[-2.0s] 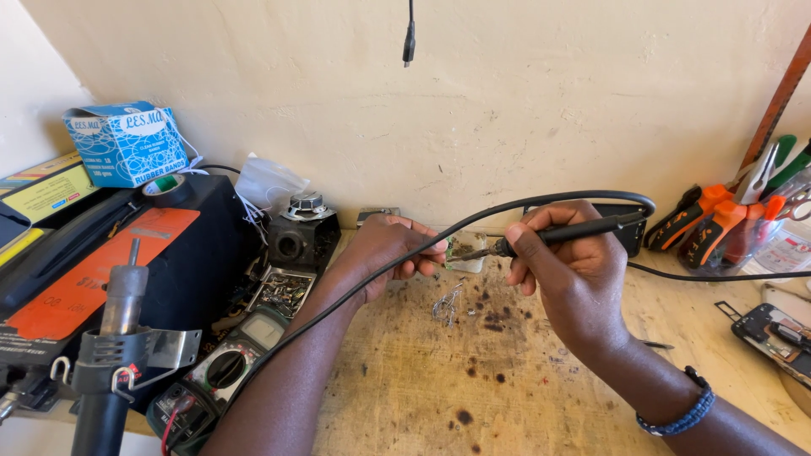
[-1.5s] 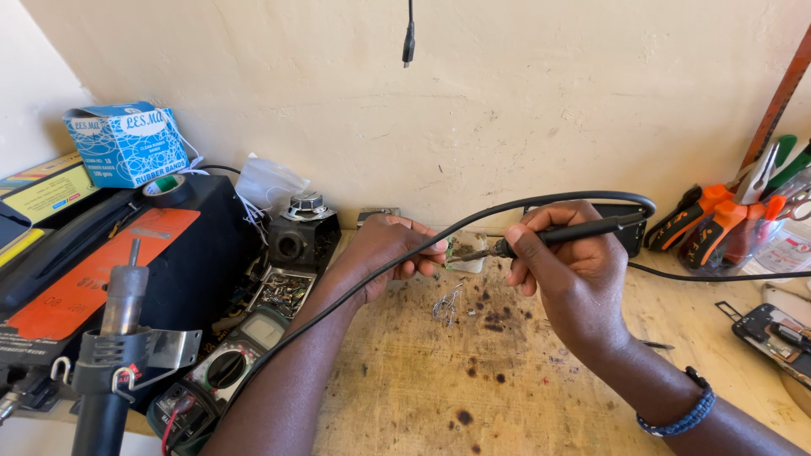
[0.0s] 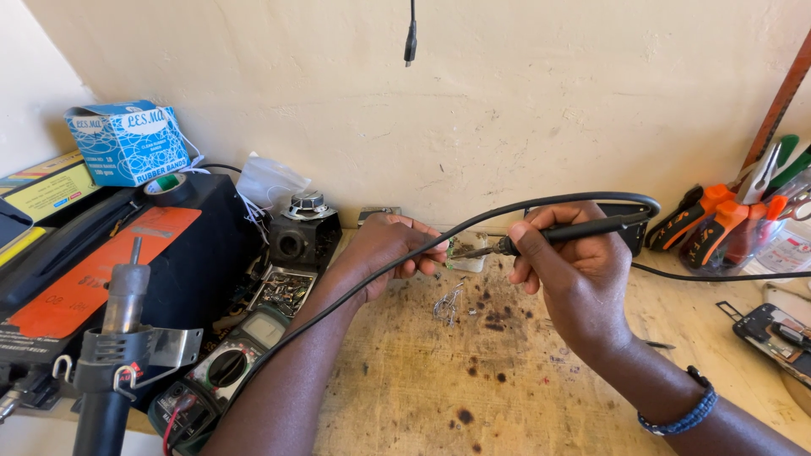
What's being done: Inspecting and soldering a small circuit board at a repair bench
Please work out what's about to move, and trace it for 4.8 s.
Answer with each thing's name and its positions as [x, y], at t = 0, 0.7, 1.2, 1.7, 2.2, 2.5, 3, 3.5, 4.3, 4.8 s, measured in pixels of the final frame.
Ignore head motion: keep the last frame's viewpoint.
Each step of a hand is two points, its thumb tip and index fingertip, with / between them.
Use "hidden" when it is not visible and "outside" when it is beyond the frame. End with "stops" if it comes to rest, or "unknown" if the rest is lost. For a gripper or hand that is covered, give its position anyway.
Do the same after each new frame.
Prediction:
black soldering iron: [558, 233] [466, 218] [480, 220] [595, 201] [564, 226] stops
small green circuit board: [451, 250] [375, 252] [375, 254] [471, 255] [483, 267] [483, 268] [480, 267] stops
left hand: [440, 246]/[440, 242] [375, 240]/[378, 248] [369, 239]/[375, 256] [466, 244]/[471, 256] [481, 257]/[474, 266] [480, 257]/[477, 267] [477, 256]/[474, 266] [476, 257]/[471, 265] stops
right hand: [521, 226]/[533, 231] [442, 214]/[452, 219] [455, 221]/[468, 223] [566, 195]/[567, 211] [532, 217]/[541, 225] [529, 218]/[541, 233] stops

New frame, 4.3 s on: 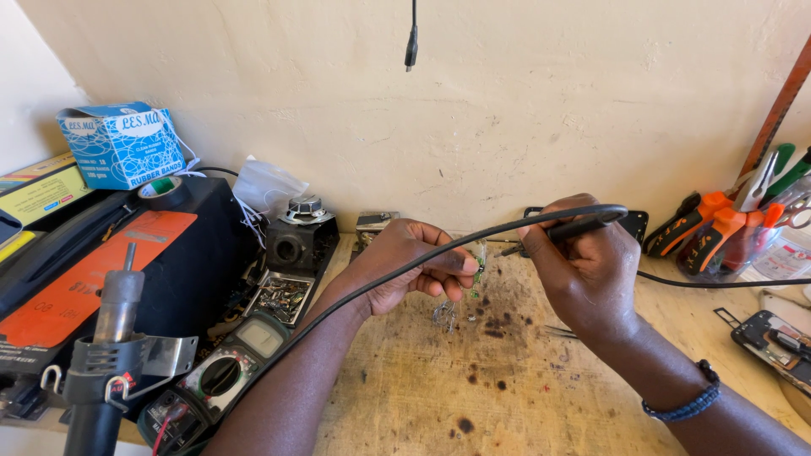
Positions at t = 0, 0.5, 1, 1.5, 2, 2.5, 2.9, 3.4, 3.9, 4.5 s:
black soldering iron: [559, 232] [560, 232] [558, 226] [522, 195] [323, 219] [276, 256] [274, 267] stops
small green circuit board: [478, 274] [478, 273] [487, 320] [496, 337] [496, 337] [496, 337] [496, 337] [496, 337] [507, 330] [484, 244]
left hand: [477, 264]/[469, 271] [477, 264]/[468, 270] [486, 315]/[478, 317] [451, 260]/[439, 274] [501, 284]/[474, 289] [480, 274]/[452, 283] [461, 253]/[444, 266] [464, 240]/[450, 267] [505, 339]/[500, 315] [478, 263]/[485, 238]
right hand: [527, 225]/[540, 242] [529, 226]/[541, 244] [524, 213]/[538, 217] [473, 188]/[492, 194] [281, 228]/[293, 224] [276, 264]/[271, 241] [491, 284]/[484, 293] [470, 308]/[475, 310] [512, 249]/[508, 252] [519, 238]/[510, 238]

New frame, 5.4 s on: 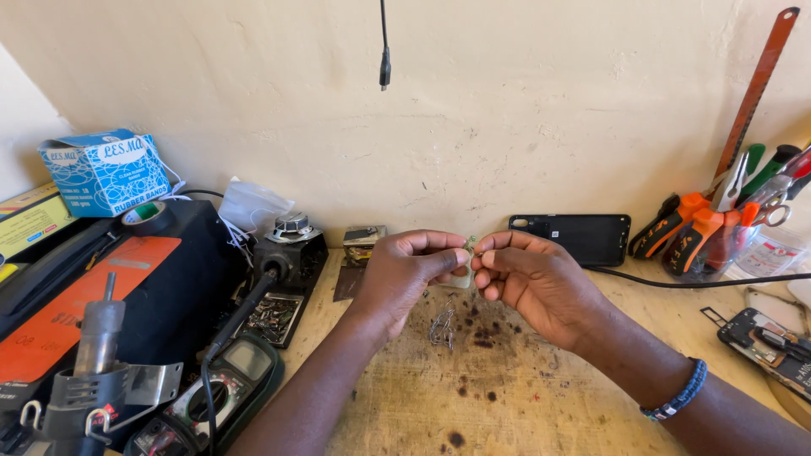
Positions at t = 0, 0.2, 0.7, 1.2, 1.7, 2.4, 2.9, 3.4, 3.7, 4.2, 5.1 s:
right hand: [485, 256]/[475, 250] [483, 256]/[476, 249] [485, 254]/[475, 253] [479, 260]/[471, 264] [477, 264]/[472, 266] [474, 265]/[468, 272] [478, 259]/[467, 269] [478, 261]/[468, 270] [477, 258]/[469, 268] [477, 262]/[470, 272] [479, 260]/[463, 270]

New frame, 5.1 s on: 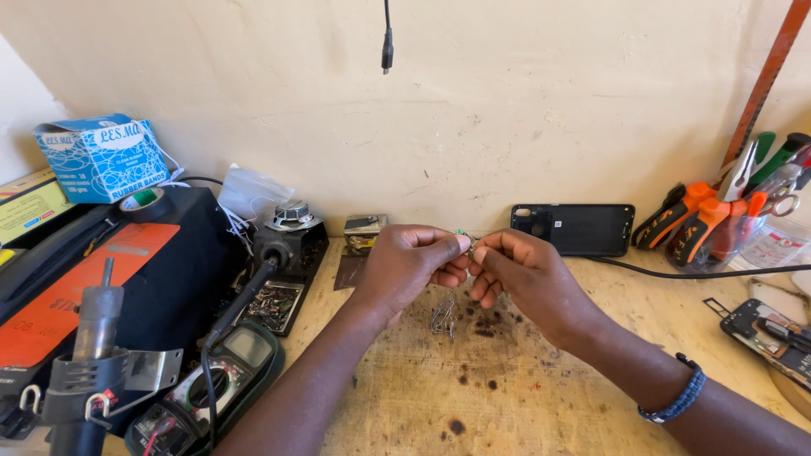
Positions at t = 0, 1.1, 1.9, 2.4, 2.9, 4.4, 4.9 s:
small green circuit board: [466, 242] [466, 238] [467, 236] [468, 236] [467, 236] [485, 280] [485, 309]
left hand: [461, 246]/[468, 246] [459, 234]/[466, 240] [464, 231]/[468, 241] [466, 231]/[469, 242] [463, 235]/[468, 243] [472, 270]/[475, 277] [474, 264]/[479, 256]
right hand: [482, 249]/[466, 260] [485, 245]/[472, 253] [488, 245]/[474, 255] [488, 245]/[476, 254] [490, 243]/[475, 249] [503, 227]/[496, 232] [494, 236]/[491, 234]

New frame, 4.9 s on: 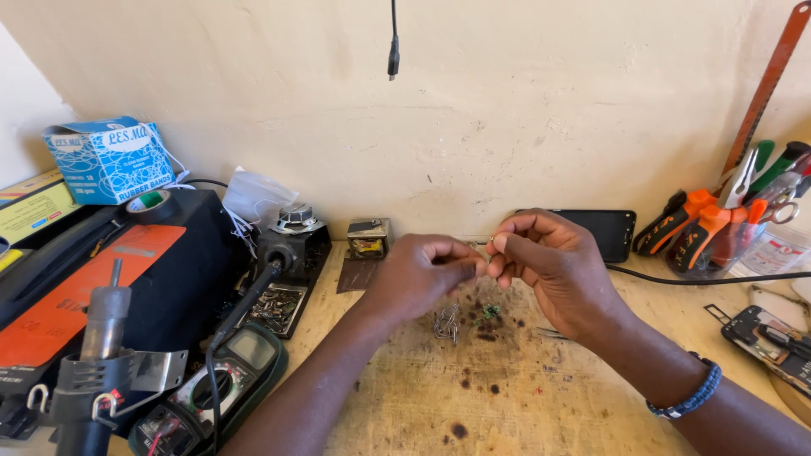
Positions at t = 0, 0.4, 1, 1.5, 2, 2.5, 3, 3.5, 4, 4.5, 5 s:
tiny metal component: hidden [483, 245] [488, 241] [489, 244] [458, 242] [434, 241] [434, 241] [435, 238] [434, 236] [447, 233] [447, 233]
thin black tweezers: [555, 334] [555, 334] [555, 334] [555, 334] [601, 342] [477, 248] [451, 250] [448, 240] [478, 238] stops
left hand: [477, 268]/[482, 260] [474, 251]/[478, 238] [478, 242]/[483, 234] [482, 243]/[488, 232] [447, 235]/[450, 237] [426, 243]/[428, 242] [432, 244]/[434, 247] [430, 244]/[434, 247] [430, 239]/[433, 238] [440, 236]/[437, 227] [437, 236]/[441, 224]
right hand: [497, 240]/[494, 239] [487, 253]/[491, 243] [498, 249]/[499, 235] [499, 253]/[501, 237] [582, 346]/[577, 330] [491, 246]/[489, 249] [473, 244]/[470, 254] [471, 241]/[460, 253] [490, 235]/[482, 238] [488, 244]/[471, 236] [490, 233]/[471, 228]

